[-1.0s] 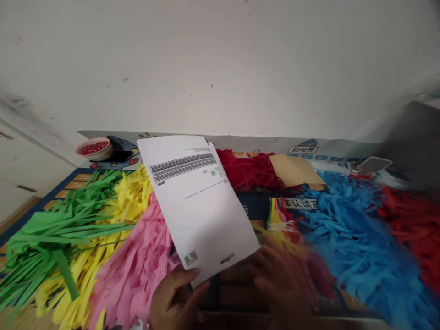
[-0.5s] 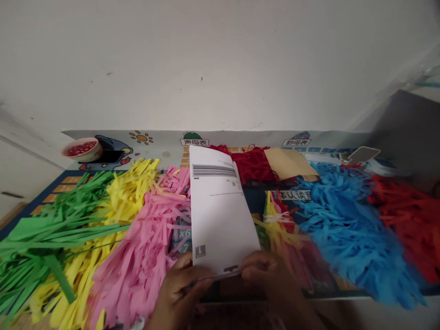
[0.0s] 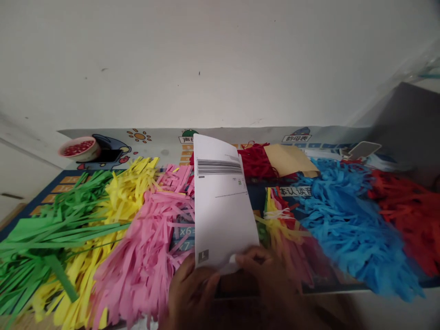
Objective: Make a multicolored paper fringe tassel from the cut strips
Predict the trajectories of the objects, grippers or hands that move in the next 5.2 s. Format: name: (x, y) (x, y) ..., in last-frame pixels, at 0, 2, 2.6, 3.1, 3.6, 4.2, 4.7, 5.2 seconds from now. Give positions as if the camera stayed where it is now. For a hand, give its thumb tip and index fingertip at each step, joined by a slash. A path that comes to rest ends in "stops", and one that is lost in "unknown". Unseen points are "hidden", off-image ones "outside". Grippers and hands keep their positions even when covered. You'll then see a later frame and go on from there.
white printed cardboard package: (223, 206) (234, 202) (217, 201) (194, 201) (202, 219) (202, 223) (192, 225) (190, 211)
left hand: (212, 270)/(215, 278) (215, 264)/(212, 271) (216, 261)/(214, 256) (215, 255)/(213, 253) (209, 249)/(209, 238) (199, 252)/(200, 244) (174, 247)/(176, 242) (155, 264)/(162, 257)
right hand: (237, 257)/(243, 269) (229, 266)/(235, 278) (234, 253)/(246, 239) (232, 254)/(242, 237) (232, 261)/(238, 264) (263, 267)/(256, 237) (216, 262)/(220, 245) (212, 238)/(210, 238)

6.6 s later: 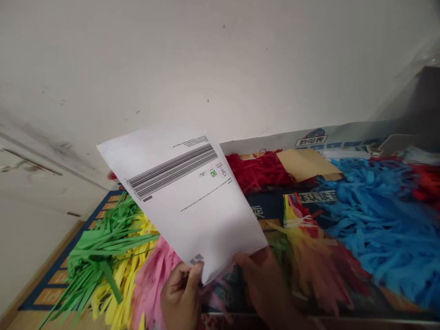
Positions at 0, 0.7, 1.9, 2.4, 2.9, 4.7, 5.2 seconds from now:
white printed cardboard package: (192, 197) (186, 193) outside outside (258, 312) hidden hidden
tan paper envelope: (307, 165) (307, 165) (307, 165) (307, 165) (307, 165) (302, 161) (275, 196)
left hand: (199, 262)/(199, 275) (206, 270)/(206, 280) outside outside/(186, 324) (210, 273)/(219, 266) unknown
right hand: (234, 254)/(243, 225) (238, 249)/(244, 225) outside/(192, 307) (288, 275)/(280, 262) (295, 282)/(289, 278) (339, 157)/(339, 162) unknown

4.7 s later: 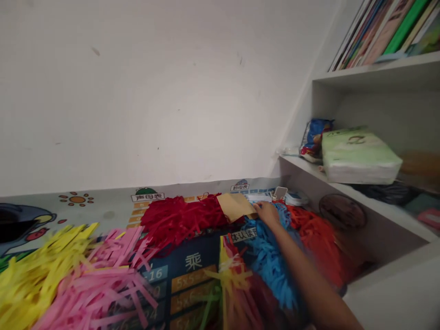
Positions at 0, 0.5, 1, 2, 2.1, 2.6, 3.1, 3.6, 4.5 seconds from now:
tan paper envelope: (236, 206) (214, 240) outside outside outside (142, 317) (164, 322) (187, 303) (186, 308)

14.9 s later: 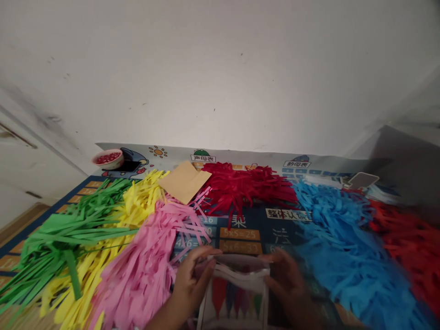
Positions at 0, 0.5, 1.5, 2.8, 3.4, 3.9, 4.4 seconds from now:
white printed cardboard package: (235, 295) (234, 299) (242, 308) (247, 311) (254, 300) (255, 300) (258, 300)
left hand: (210, 261)/(216, 253) (223, 262)/(222, 256) (230, 283)/(229, 265) (243, 283)/(233, 278) (252, 274)/(259, 263) (257, 282)/(261, 270) (276, 300)/(268, 282)
right hand: (267, 275)/(265, 257) (260, 270)/(254, 259) (240, 268)/(234, 269) (249, 278)/(241, 278) (257, 292)/(253, 288) (257, 296)/(253, 294) (255, 295)/(247, 292)

